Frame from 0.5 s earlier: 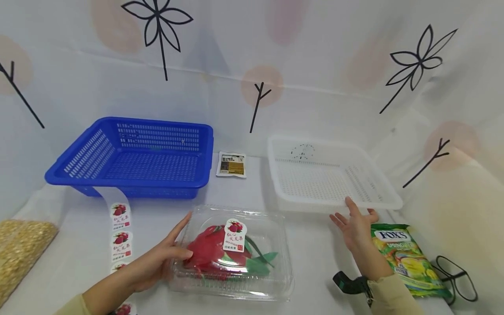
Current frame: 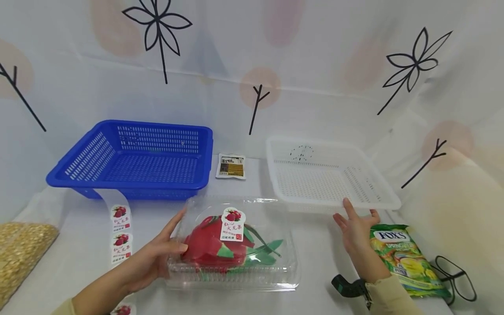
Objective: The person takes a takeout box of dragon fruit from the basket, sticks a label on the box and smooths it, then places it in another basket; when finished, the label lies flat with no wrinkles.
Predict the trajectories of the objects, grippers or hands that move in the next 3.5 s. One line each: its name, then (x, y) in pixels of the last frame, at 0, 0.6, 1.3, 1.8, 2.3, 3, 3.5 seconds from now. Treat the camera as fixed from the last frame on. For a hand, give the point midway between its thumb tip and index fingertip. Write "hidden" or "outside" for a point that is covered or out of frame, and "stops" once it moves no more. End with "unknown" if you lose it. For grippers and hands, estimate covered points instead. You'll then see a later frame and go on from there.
clear plastic box of dragon fruit: (234, 243) (245, 217) (278, 180) (306, 154) (325, 146) (326, 164) (319, 172)
left hand: (190, 226) (200, 203) (234, 168) (268, 143) (293, 135) (305, 150) (300, 161)

